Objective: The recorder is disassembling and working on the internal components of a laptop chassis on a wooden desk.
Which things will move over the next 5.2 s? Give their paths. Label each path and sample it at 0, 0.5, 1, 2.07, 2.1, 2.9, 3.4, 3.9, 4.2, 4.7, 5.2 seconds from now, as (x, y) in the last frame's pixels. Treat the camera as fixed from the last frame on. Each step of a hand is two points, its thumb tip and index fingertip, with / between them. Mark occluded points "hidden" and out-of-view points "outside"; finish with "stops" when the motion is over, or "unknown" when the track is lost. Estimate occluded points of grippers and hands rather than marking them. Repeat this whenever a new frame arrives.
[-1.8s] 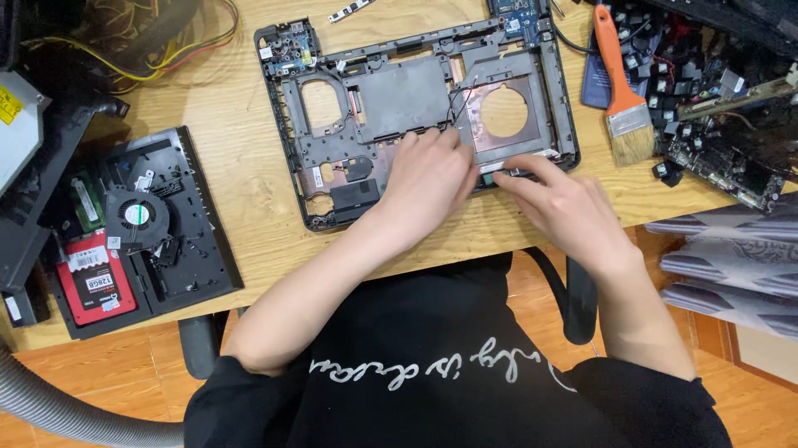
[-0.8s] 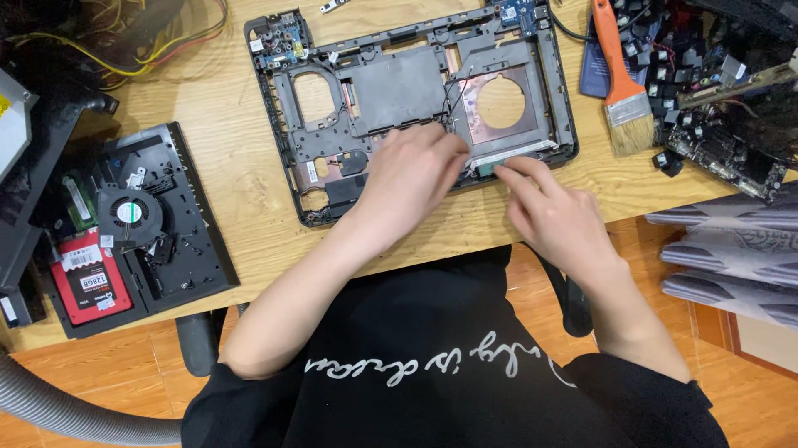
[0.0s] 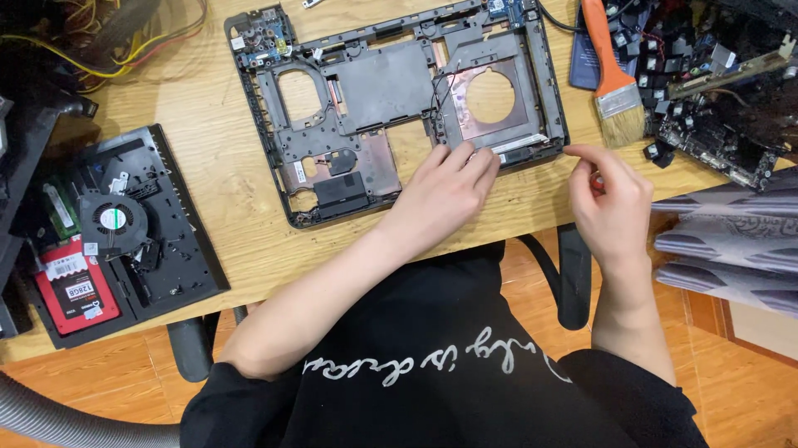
small black laptop speaker module with green strip: (506, 158) (506, 159) (505, 160) (488, 166) stops
left hand: (476, 186)/(490, 155) (474, 186)/(486, 159) (473, 188)/(485, 157) (445, 187)/(442, 166) (447, 187)/(442, 168) (458, 159)/(449, 153) (458, 163)/(450, 156) (459, 165)/(451, 158) (458, 166)/(451, 159) stops
right hand: (582, 159)/(572, 150) (556, 170)/(544, 150) (549, 175)/(536, 153) (530, 188)/(511, 164) (529, 188)/(511, 164) (510, 195)/(489, 173) (501, 204)/(485, 167) (502, 198)/(484, 167) (504, 189)/(488, 166) (503, 185)/(479, 161) (509, 188)/(475, 165)

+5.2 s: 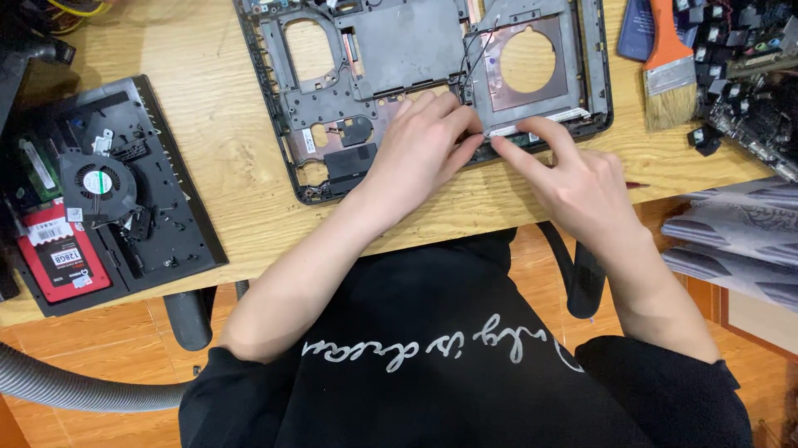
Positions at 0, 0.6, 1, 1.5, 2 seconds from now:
right hand: (534, 164)/(500, 137) (542, 166)/(496, 142) (512, 164)/(512, 136) (516, 157)/(515, 135) (521, 156)/(512, 134)

